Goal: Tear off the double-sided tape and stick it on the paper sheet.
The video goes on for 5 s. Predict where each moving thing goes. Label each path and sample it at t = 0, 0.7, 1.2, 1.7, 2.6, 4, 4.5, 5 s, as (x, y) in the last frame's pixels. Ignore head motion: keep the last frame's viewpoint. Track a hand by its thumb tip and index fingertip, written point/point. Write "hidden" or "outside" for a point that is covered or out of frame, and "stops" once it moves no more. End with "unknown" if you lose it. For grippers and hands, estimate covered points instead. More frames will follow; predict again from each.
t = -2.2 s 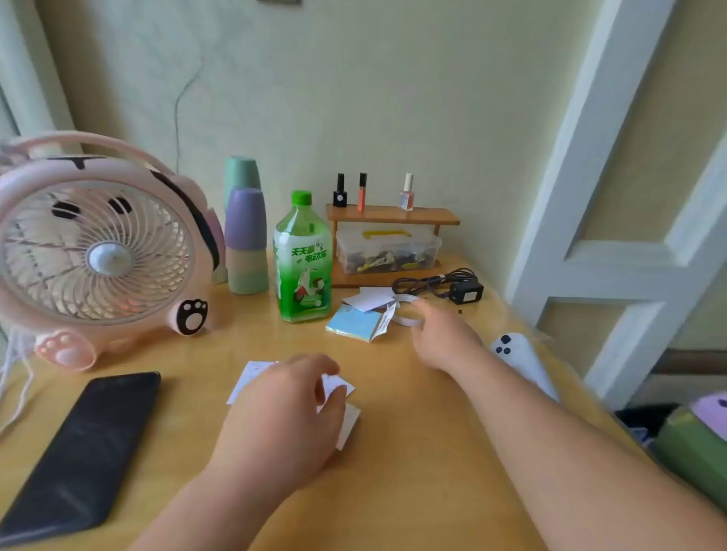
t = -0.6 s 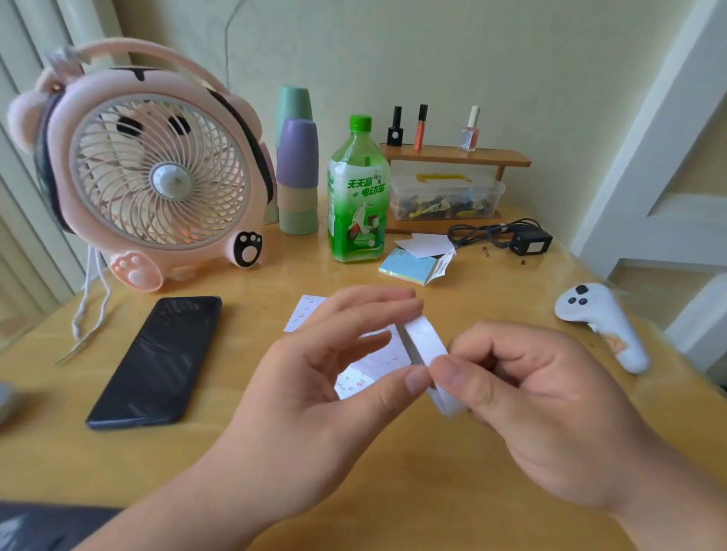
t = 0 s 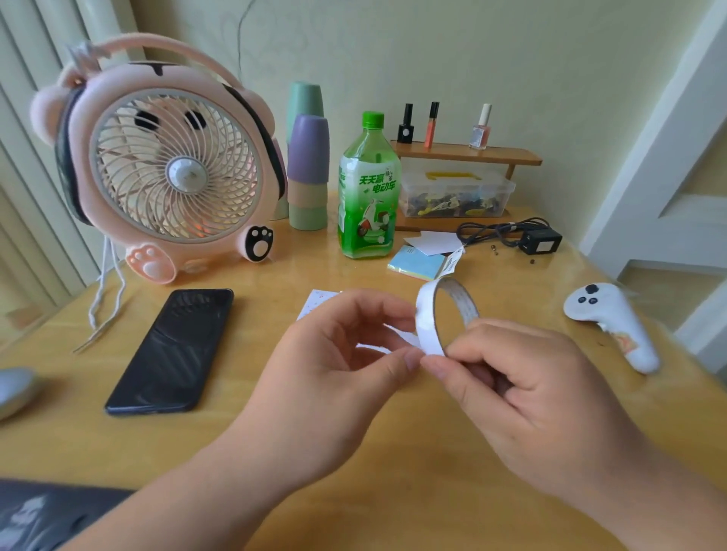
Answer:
white double-sided tape roll: (446, 318) (473, 332) (441, 383) (426, 389) (418, 408) (437, 431) (438, 342) (493, 347)
left hand: (420, 356)/(419, 317) (453, 376)/(431, 349) (424, 337)/(422, 341) (417, 334)/(419, 295) (417, 333)/(423, 323) (426, 330)/(427, 338) (389, 308)/(395, 313) (429, 359)/(429, 359)
right hand: (434, 353)/(457, 382) (442, 366)/(489, 408) (424, 349)/(455, 347) (423, 339)/(415, 344) (403, 343)/(401, 356) (416, 355)/(425, 389) (424, 366)/(431, 367) (478, 359)/(474, 296)

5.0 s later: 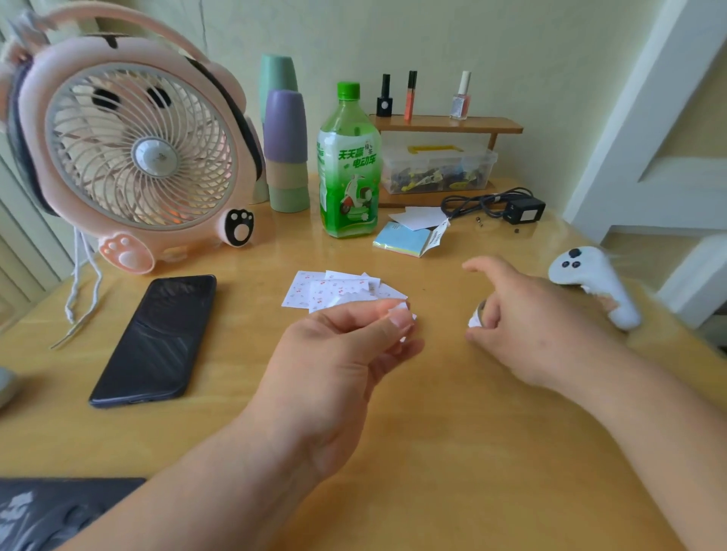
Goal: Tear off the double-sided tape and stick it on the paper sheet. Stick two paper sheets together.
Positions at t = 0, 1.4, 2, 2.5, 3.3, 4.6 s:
white double-sided tape roll: (479, 315) hidden hidden hidden (518, 311) (518, 311)
small white piece of tape: (406, 309) (436, 309) (434, 309) (424, 321) (436, 296) hidden
left hand: (415, 327)/(414, 326) (412, 386)/(453, 311) (416, 385)/(452, 308) (397, 358)/(424, 311) (364, 312)/(370, 299) (343, 305)/(344, 284)
right hand: (465, 327)/(459, 265) (436, 314)/(421, 331) (437, 310)/(420, 326) (436, 327)/(441, 342) (456, 281)/(471, 295) (414, 319)/(400, 287)

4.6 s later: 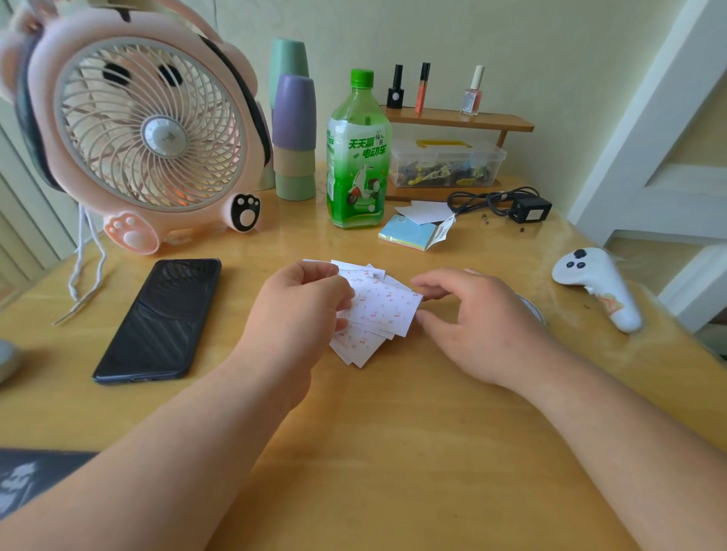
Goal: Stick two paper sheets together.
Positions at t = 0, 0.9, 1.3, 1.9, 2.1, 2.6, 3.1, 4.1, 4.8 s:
square patterned paper sheet with white back: (382, 307) (382, 307) (383, 304) (432, 325) (437, 344) (452, 343) (429, 332) (467, 357) (447, 279)
left hand: (351, 293)/(352, 272) (357, 297)/(360, 282) (358, 295)/(360, 281) (372, 279)/(365, 268) (396, 305)/(381, 270) (405, 326)/(397, 288) (424, 322)/(396, 284) (417, 333)/(399, 280) (396, 301)/(367, 266)
right hand: (419, 311)/(406, 279) (431, 297)/(410, 281) (432, 293)/(417, 292) (473, 291)/(456, 288) (435, 303)/(448, 305) (439, 323)/(433, 266) (417, 345)/(391, 290) (430, 325)/(430, 302) (417, 316)/(402, 293)

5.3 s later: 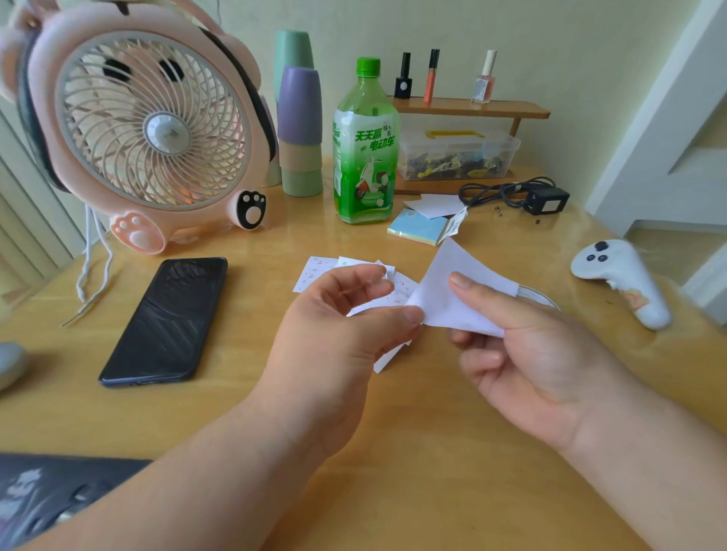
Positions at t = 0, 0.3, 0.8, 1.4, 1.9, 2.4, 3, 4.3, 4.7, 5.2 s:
square patterned paper sheet with white back: (460, 293) (460, 291) (490, 296) (486, 288) (490, 290) (495, 301) (486, 302) (439, 364) (443, 394) (434, 406)
left hand: (420, 322)/(392, 274) (422, 323)/(382, 274) (440, 320)/(420, 257) (432, 314)/(429, 264) (427, 321)/(441, 267) (425, 305)/(441, 289) (418, 295)/(446, 280) (412, 331)/(399, 271) (407, 373)/(433, 322) (419, 335)/(415, 356)
right hand: (445, 285)/(449, 285) (430, 303)/(449, 315) (448, 303)/(462, 319) (458, 301)/(470, 319) (464, 304)/(464, 318) (447, 304)/(465, 320) (472, 295)/(467, 326) (455, 408)/(428, 390) (468, 398)/(474, 380) (534, 309)/(510, 305)

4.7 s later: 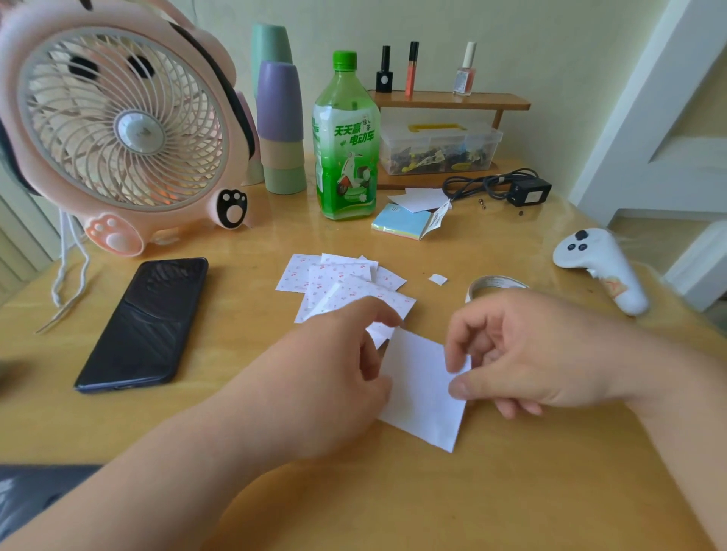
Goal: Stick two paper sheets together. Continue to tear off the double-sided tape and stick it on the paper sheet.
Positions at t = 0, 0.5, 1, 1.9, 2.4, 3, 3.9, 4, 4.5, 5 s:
white double-sided tape roll: (496, 289) (496, 289) (480, 298) (417, 344) (419, 350) (461, 336) (486, 327) (487, 324) hidden hidden
small white piece of tape: hidden hidden hidden hidden hidden hidden (406, 297) (422, 299) (431, 294) (432, 291)
left hand: (388, 368)/(412, 316) (398, 329)/(395, 351) (400, 303)/(381, 337) (419, 296)/(404, 245) (399, 276)/(419, 273) (401, 288)/(396, 285) (391, 298)/(419, 297) (378, 297)/(430, 297) (356, 256)/(445, 292) (350, 252)/(444, 289)
right hand: (448, 390)/(454, 372) (514, 300)/(491, 296) (486, 305)/(461, 283) (416, 295)/(413, 306) (403, 291)/(396, 312) (396, 325)/(412, 359) (454, 290)/(468, 272) (464, 269)/(476, 281) (436, 284)/(434, 315) (434, 296)/(429, 313)

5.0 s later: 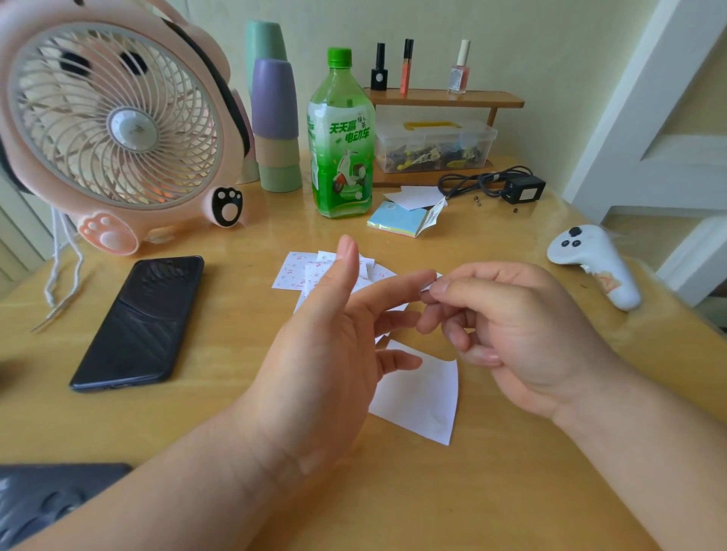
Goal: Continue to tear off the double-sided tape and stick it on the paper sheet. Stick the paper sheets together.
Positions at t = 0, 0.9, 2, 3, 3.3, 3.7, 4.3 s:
square patterned paper sheet with white back: (416, 392) (416, 392) (409, 383) (451, 355) (455, 354) (451, 354) (476, 352)
left hand: (348, 248)/(440, 284) (382, 308)/(390, 288) (389, 344)/(410, 290) (397, 319)/(375, 274) (410, 328)/(390, 271) (399, 330)/(395, 276) (415, 324)/(423, 256)
right hand: (431, 292)/(426, 308) (464, 279)/(464, 295) (438, 349)/(401, 287) (431, 320)/(422, 324) (432, 322)/(421, 312) (420, 332)/(410, 302) (453, 334)/(427, 298)

